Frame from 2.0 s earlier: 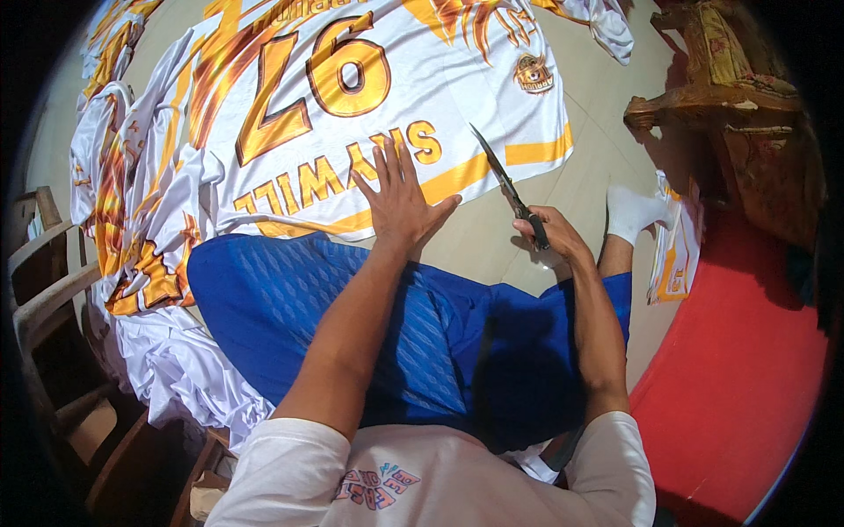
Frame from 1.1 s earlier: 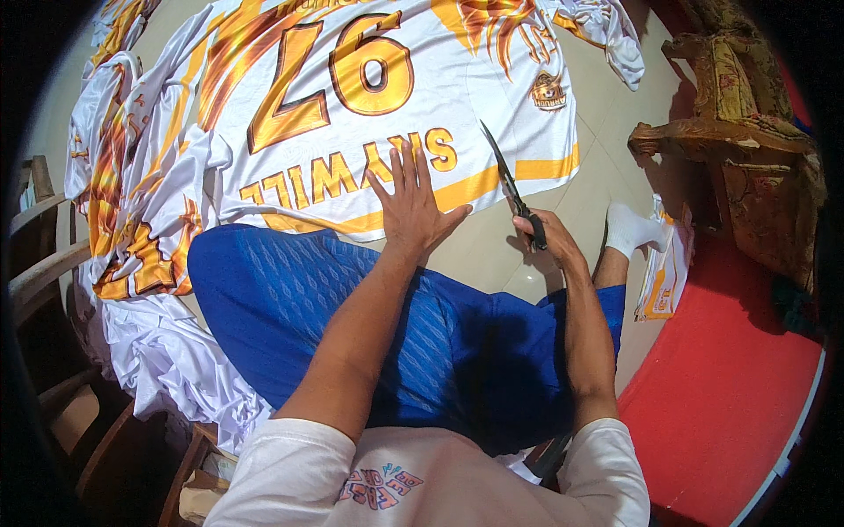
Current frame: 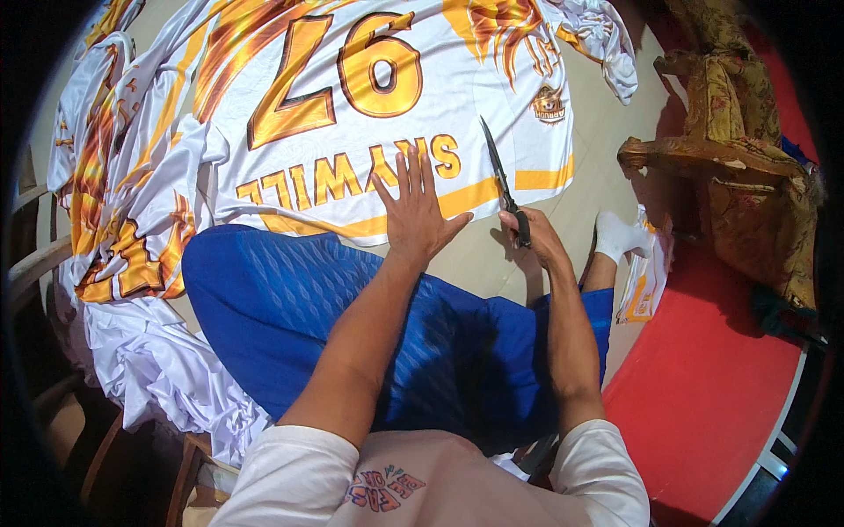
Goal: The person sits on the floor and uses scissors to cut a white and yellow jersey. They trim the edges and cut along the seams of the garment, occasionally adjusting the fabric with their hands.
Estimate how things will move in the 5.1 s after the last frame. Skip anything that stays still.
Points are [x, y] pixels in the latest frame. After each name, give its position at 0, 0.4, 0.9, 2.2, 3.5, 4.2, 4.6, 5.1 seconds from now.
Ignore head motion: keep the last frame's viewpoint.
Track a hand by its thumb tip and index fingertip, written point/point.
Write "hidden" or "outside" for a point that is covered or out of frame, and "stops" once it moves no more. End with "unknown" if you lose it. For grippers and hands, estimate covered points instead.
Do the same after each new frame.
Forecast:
black tailor scissors: [505, 188] [501, 171] [502, 168] [486, 157] [475, 139] [472, 139] [475, 153] [474, 149]
white and yellow number 97 jersey: [372, 95] [371, 91] [370, 87] [374, 78] hidden [378, 72] [382, 75] [385, 77]
right hand: [499, 211]/[510, 229] [493, 191]/[506, 213] [499, 183]/[502, 207] [472, 178]/[483, 199] [465, 144]/[466, 170] [457, 149]/[459, 171] [464, 163]/[465, 190] [457, 166]/[463, 192]

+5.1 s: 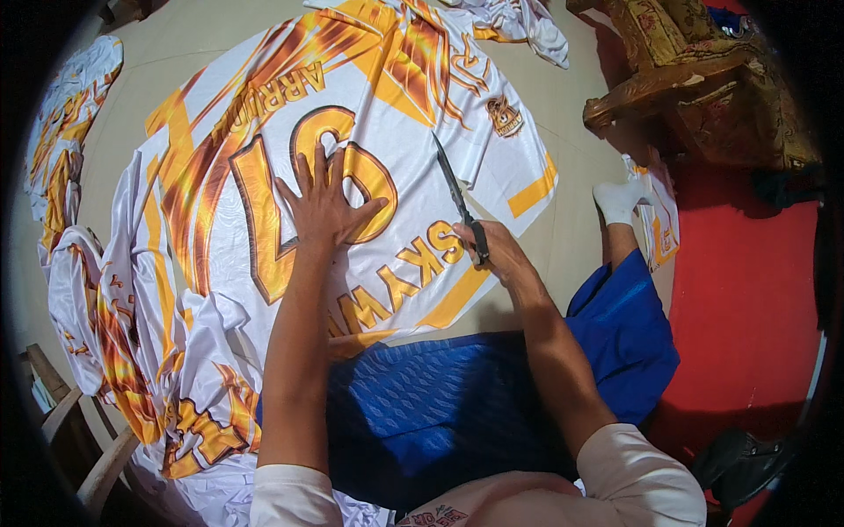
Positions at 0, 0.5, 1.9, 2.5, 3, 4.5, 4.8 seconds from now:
black tailor scissors: [460, 202] [463, 223] [453, 201] [447, 205] [442, 195] [436, 195] [435, 194]
white and yellow number 97 jersey: [346, 171] [340, 180] hidden [332, 182] [329, 183] hidden [328, 182]
left hand: [382, 204]/[338, 149] [376, 212]/[311, 161] unknown
right hand: [453, 226]/[469, 245] [459, 246]/[472, 269] [447, 225]/[465, 241] [441, 221]/[455, 245] [430, 214]/[445, 235] [420, 207]/[432, 229] [420, 208]/[432, 230]

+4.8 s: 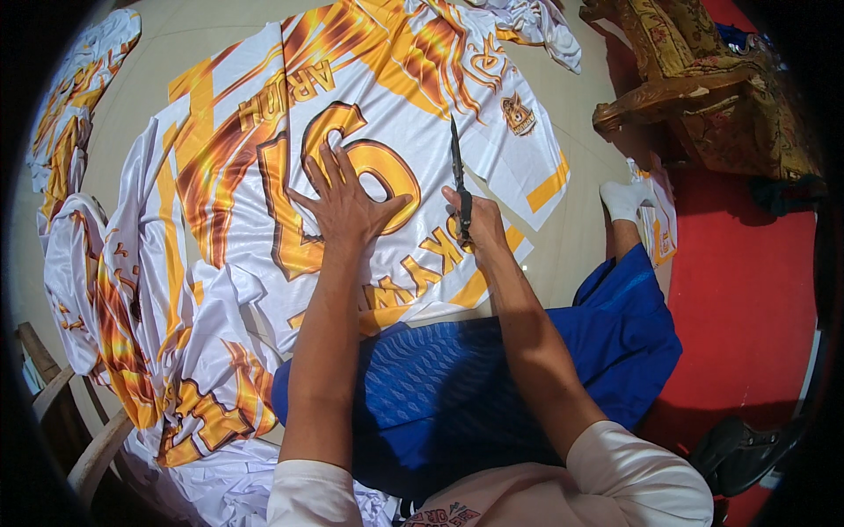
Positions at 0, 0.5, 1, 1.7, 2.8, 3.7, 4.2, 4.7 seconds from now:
black tailor scissors: [459, 180] [562, 257] [571, 269] [551, 256] [550, 261] [545, 249] [545, 247] [546, 233]
white and yellow number 97 jersey: [361, 158] [383, 156] [417, 175] [417, 175] [413, 179] stops
left hand: [407, 199]/[335, 148] [420, 199]/[379, 155] [535, 270]/[520, 234] [518, 223]/[484, 192] [524, 228]/[499, 218] [522, 216]/[525, 231] stops
right hand: [444, 192]/[453, 215] [568, 282]/[574, 295] [580, 297]/[588, 298] [559, 286]/[566, 292] [552, 290]/[563, 297] [548, 275]/[555, 283] [548, 273]/[558, 283] [551, 257]/[558, 269]

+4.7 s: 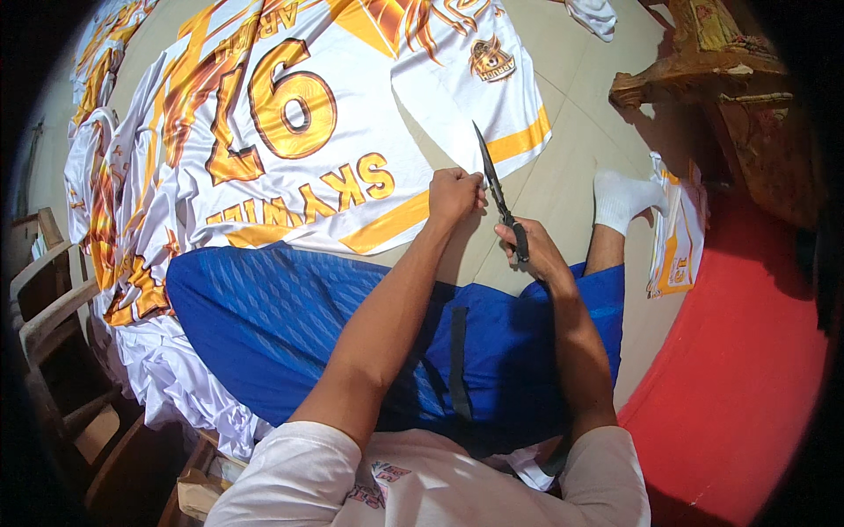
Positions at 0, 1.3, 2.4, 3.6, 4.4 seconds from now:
black tailor scissors: [498, 195] [497, 167] [492, 144] [484, 115] [483, 111]
left hand: [479, 176]/[477, 189] [484, 179]/[482, 192] [485, 183]/[484, 197] [486, 186]/[485, 200] [490, 192]/[489, 206]
right hand: [495, 225]/[507, 243] [496, 194]/[514, 213] [496, 173]/[513, 185] [491, 139]/[511, 149] [497, 134]/[520, 152]

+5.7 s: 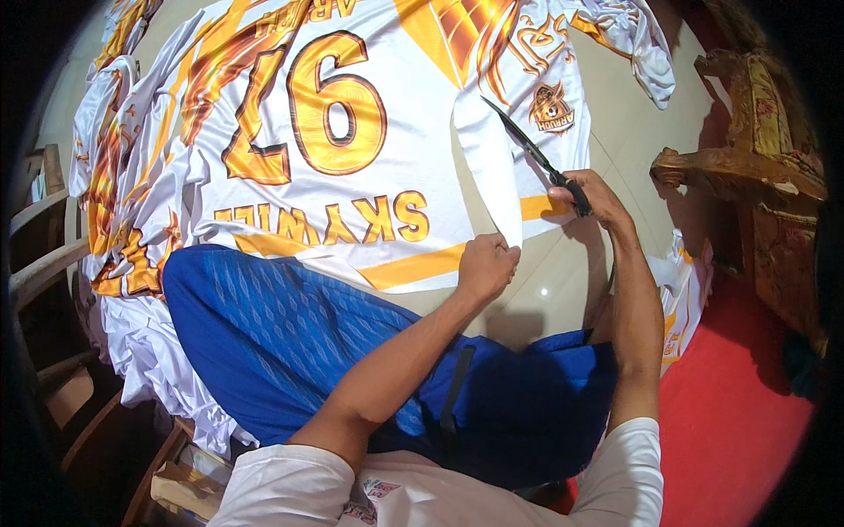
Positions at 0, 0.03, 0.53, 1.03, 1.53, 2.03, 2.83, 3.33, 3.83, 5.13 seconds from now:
black tailor scissors: [537, 155] [535, 155] [534, 150] [535, 144] [534, 140] [527, 126] [525, 122] [519, 118] [519, 120] [703, 434]
white and yellow number 97 jersey: [346, 115] [344, 115] [346, 114] [347, 116] [349, 115] [348, 117] [348, 118] [347, 118] [349, 115] [363, 99]
white fabric strip: [492, 166] [491, 165] [492, 166] [491, 169] [490, 168] [491, 170] [489, 170] [488, 171] [489, 170] [621, 425]
left hand: [514, 250]/[509, 263] [513, 250]/[509, 263] [512, 252]/[506, 266] [513, 253]/[506, 267] [513, 257]/[504, 271] [512, 260]/[502, 270] [512, 261]/[500, 273] [513, 262]/[502, 274] [512, 260]/[500, 273] [595, 403]/[592, 396]
right hand: [547, 189]/[562, 199] [546, 190]/[562, 199] [546, 181]/[563, 196] [549, 179]/[566, 184] [553, 174]/[568, 182] [548, 159]/[564, 162] [550, 159]/[568, 155] [543, 153]/[561, 151] [542, 148]/[558, 157] [666, 472]/[679, 428]

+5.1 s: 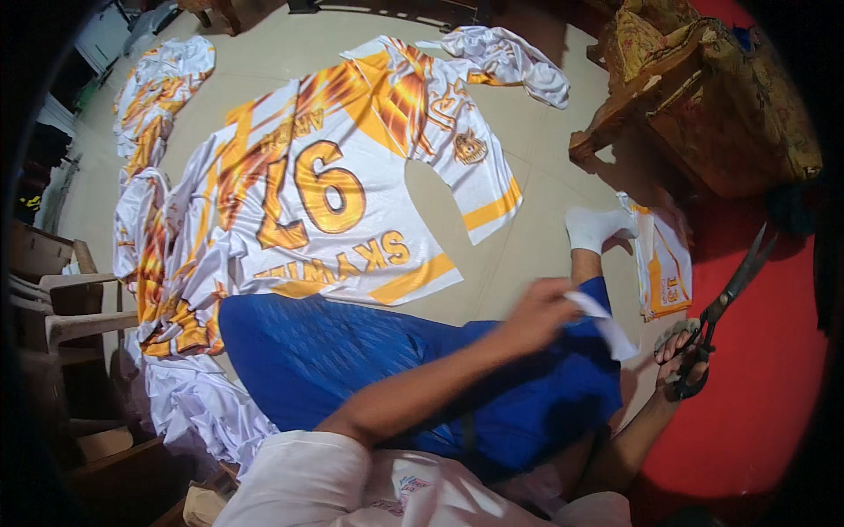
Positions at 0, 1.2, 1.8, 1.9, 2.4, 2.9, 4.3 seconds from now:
black tailor scissors: [716, 310] [504, 244] [487, 138] [511, 125] [515, 204] [503, 259] [460, 285]
white and yellow number 97 jersey: [346, 182] [346, 182] [340, 190] [357, 186] [362, 180] [341, 198] [345, 204]
left hand: [567, 311]/[567, 313] [232, 353]/[223, 350] [332, 167]/[313, 143] [347, 165]/[326, 140] [378, 238]/[351, 189] [356, 299]/[330, 241] [397, 258]/[369, 215]
right hand: [702, 364]/[691, 322] [515, 270]/[520, 260] [496, 171]/[508, 157] [517, 162]/[527, 146] [527, 234]/[534, 216] [499, 300]/[515, 293] [457, 306]/[470, 317]

